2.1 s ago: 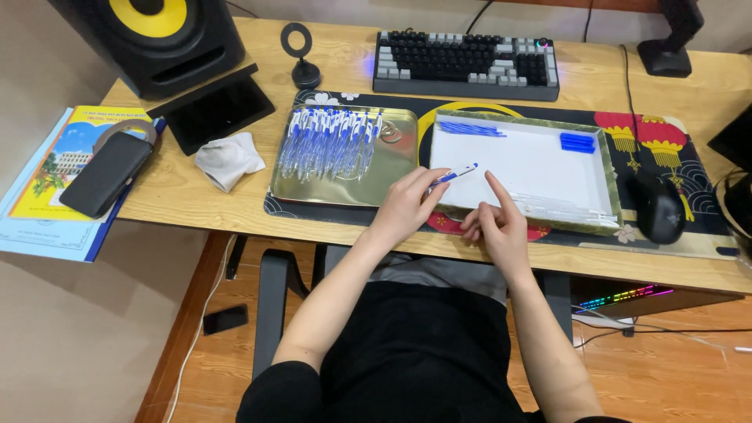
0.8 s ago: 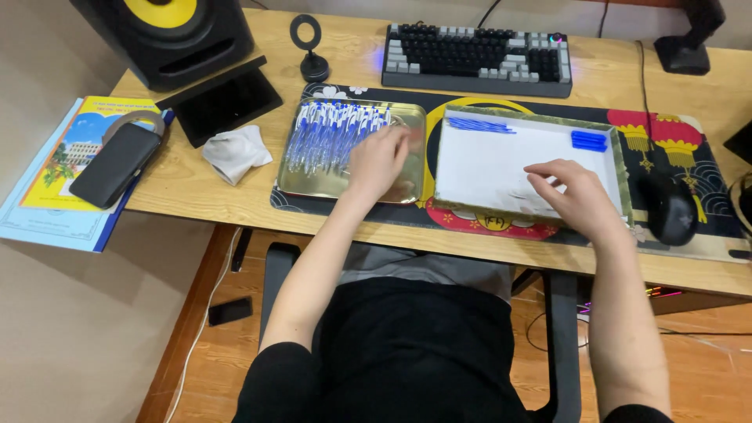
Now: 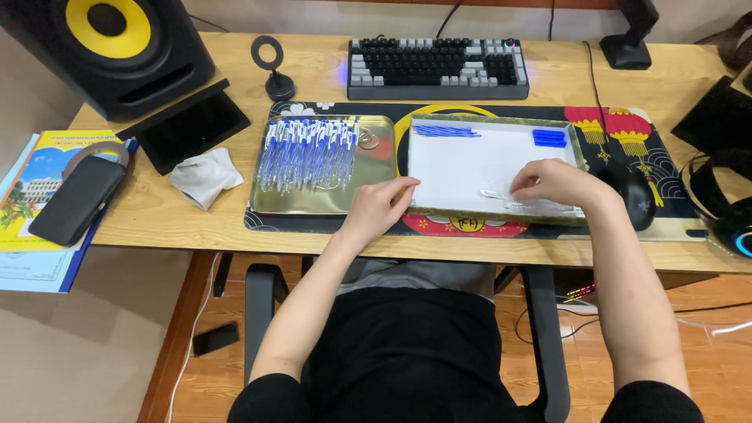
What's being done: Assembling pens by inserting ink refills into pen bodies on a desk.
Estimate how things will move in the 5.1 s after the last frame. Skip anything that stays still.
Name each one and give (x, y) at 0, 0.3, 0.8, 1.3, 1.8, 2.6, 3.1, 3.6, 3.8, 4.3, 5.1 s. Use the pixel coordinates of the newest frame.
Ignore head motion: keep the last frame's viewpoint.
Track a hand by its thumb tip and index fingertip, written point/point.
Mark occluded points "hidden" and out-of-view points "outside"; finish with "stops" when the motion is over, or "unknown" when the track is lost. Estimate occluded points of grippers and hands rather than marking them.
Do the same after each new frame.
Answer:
clear pen barrel with white clip: (512, 197) (506, 170) (420, 185) (395, 198) (369, 200) (353, 199) (346, 196) (347, 187) (357, 186) (363, 194) (377, 193)
black computer mouse: (631, 195) (631, 195) (631, 195) (610, 179) (630, 191) (615, 188) (605, 195) (608, 192) (618, 201) stops
left hand: (412, 190)/(418, 186) (419, 187)/(425, 183) (394, 172)/(403, 174) (365, 167)/(375, 180) (355, 164)/(379, 163) (352, 164)/(360, 189) (343, 164)/(350, 196) (340, 165)/(356, 183) (356, 165)/(370, 177) (365, 169)/(378, 179) (382, 167)/(392, 169)
right hand: (513, 200)/(512, 194) (509, 174)/(506, 167) (543, 157)/(538, 148) (604, 180)/(618, 161) (622, 192)/(638, 176) (609, 188)/(621, 170) (598, 195)/(604, 176) (601, 191)/(615, 170) (624, 182)/(632, 169) (692, 198)/(729, 193) (452, 195)/(444, 187)

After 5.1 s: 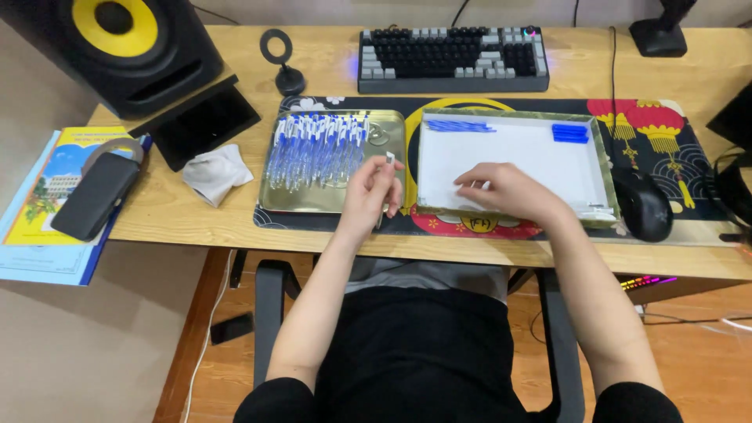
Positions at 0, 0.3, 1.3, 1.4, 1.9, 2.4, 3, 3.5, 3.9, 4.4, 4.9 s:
clear pen barrel with white clip: (384, 192) (379, 194) (420, 195) (422, 194) (422, 193) (418, 190) (393, 177) (409, 181) (416, 178) stops
thin blue ink refill: hidden hidden hidden hidden hidden hidden (462, 141) (459, 170) (453, 168) (447, 163) hidden
left hand: (390, 164)/(400, 166) (383, 170)/(395, 170) (449, 192)/(453, 183) (451, 189)/(455, 181) (447, 191)/(451, 182) (439, 189)/(442, 182) (413, 172)/(417, 161) (432, 178)/(436, 171) (436, 176)/(438, 172) (437, 173)/(439, 165) (441, 178)/(441, 172)
right hand: (463, 193)/(454, 185) (432, 207)/(428, 202) (460, 181)/(453, 175) (460, 182)/(451, 176) (456, 183)/(449, 168) (464, 137)/(463, 131) (454, 145)/(449, 138) (467, 174)/(457, 169) (472, 169)/(463, 166) (559, 86)/(548, 98) (572, 146)/(575, 137)

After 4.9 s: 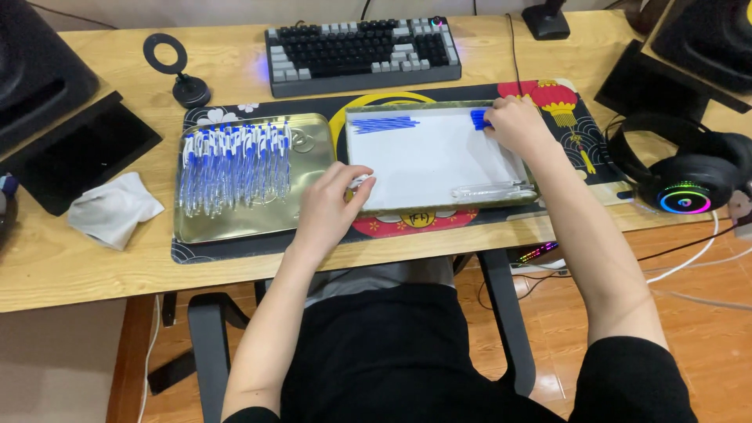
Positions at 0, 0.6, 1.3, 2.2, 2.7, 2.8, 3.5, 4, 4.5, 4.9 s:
clear pen barrel with white clip: (351, 184) (350, 186) (366, 194) (363, 192) (373, 188) (376, 188) (262, 138) hidden hidden hidden
clear pen barrel with white clip: hidden hidden hidden hidden hidden hidden hidden hidden (475, 193) (464, 141)
blue pen plunger: hidden (475, 117) (397, 186) (388, 180) hidden hidden hidden hidden hidden hidden
left hand: (373, 182)/(372, 175) (370, 182)/(371, 172) (383, 193)/(384, 186) (380, 187)/(380, 180) (380, 191)/(384, 178) (381, 192)/(384, 177) (270, 135)/(265, 139) (272, 130)/(261, 126) (282, 123)/(272, 117) (344, 143)/(349, 133)
right hand: (489, 130)/(490, 121) (481, 128)/(481, 117) (398, 190)/(386, 187) (395, 181)/(391, 178) (384, 185)/(374, 185) (388, 188)/(376, 180) (565, 143)/(548, 140) (465, 184)/(464, 175) (462, 194)/(462, 194) (454, 150)/(444, 132)

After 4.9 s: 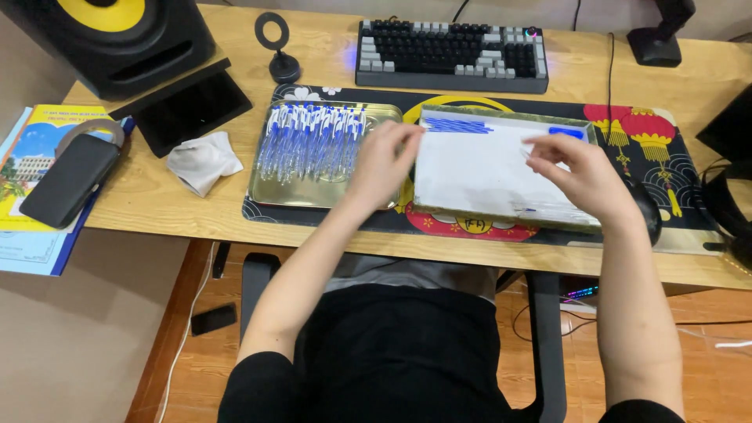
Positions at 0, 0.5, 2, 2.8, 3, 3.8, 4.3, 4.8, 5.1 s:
clear pen barrel with white clip: (543, 157) (422, 161) (400, 157) (392, 157) (394, 158) (412, 159) (438, 175) (414, 169) (408, 170)
left hand: (420, 138)/(426, 131) (421, 180)/(424, 164) (399, 170)/(402, 152) (391, 172)/(385, 162) (393, 173)/(387, 163) (426, 163)/(428, 144) (442, 182)/(446, 170) (421, 179)/(419, 164) (417, 178)/(415, 165)
right hand: (530, 165)/(523, 145) (456, 174)/(451, 159) (432, 199)/(432, 193) (440, 195)/(431, 186) (441, 195)/(433, 188) (449, 170)/(443, 160) (461, 171)/(462, 162) (633, 164)/(628, 164) (628, 204)/(651, 181)

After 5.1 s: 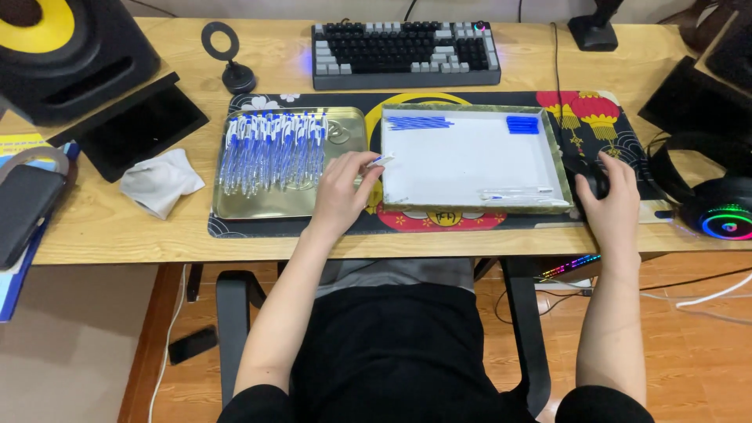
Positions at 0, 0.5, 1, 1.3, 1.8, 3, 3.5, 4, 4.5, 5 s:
black computer mouse: (591, 181) (592, 179) (602, 176) (602, 177) (599, 169) (602, 167) (599, 169) (598, 167) (589, 171) (586, 175)
right hand: (582, 178)/(600, 154) (586, 181)/(599, 159) (594, 178)/(609, 160) (593, 179)/(606, 160) (591, 175)/(608, 155) (592, 178)/(613, 150) (587, 178)/(615, 155) (590, 171)/(607, 152) (583, 176)/(597, 154) (581, 179)/(595, 159)

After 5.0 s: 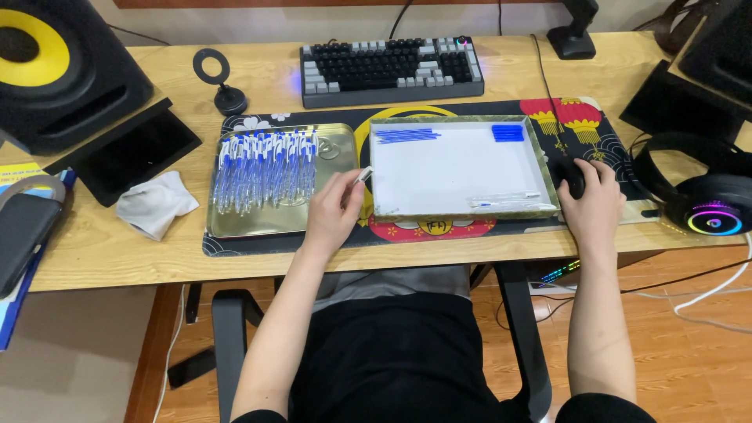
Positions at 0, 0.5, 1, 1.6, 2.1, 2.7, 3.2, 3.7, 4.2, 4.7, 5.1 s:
clear pen barrel with white clip: (361, 177) (349, 171) (310, 153) (324, 159) (369, 192) (371, 194) (380, 199) (364, 192) (368, 189) (370, 190) (377, 191)
thin blue ink refill: hidden hidden hidden hidden (408, 179) (435, 168) (435, 169) hidden hidden hidden hidden
left hand: (360, 187)/(364, 173) (345, 179)/(352, 168) (290, 145)/(307, 133) (336, 160)/(329, 150) (385, 193)/(385, 186) (385, 192)/(395, 177) (391, 199)/(401, 184) (377, 193)/(385, 178) (377, 192)/(386, 177) (378, 191)/(388, 178) (386, 192)/(395, 182)
right hand: (565, 182)/(578, 162) (587, 147)/(590, 135) (416, 142)/(415, 135) (420, 135)/(417, 124) (424, 179)/(423, 180) (468, 156)/(460, 151) (462, 156)/(454, 150) (391, 199)/(390, 189) (391, 199)/(388, 198) (512, 145)/(512, 142) (504, 159)/(508, 151)

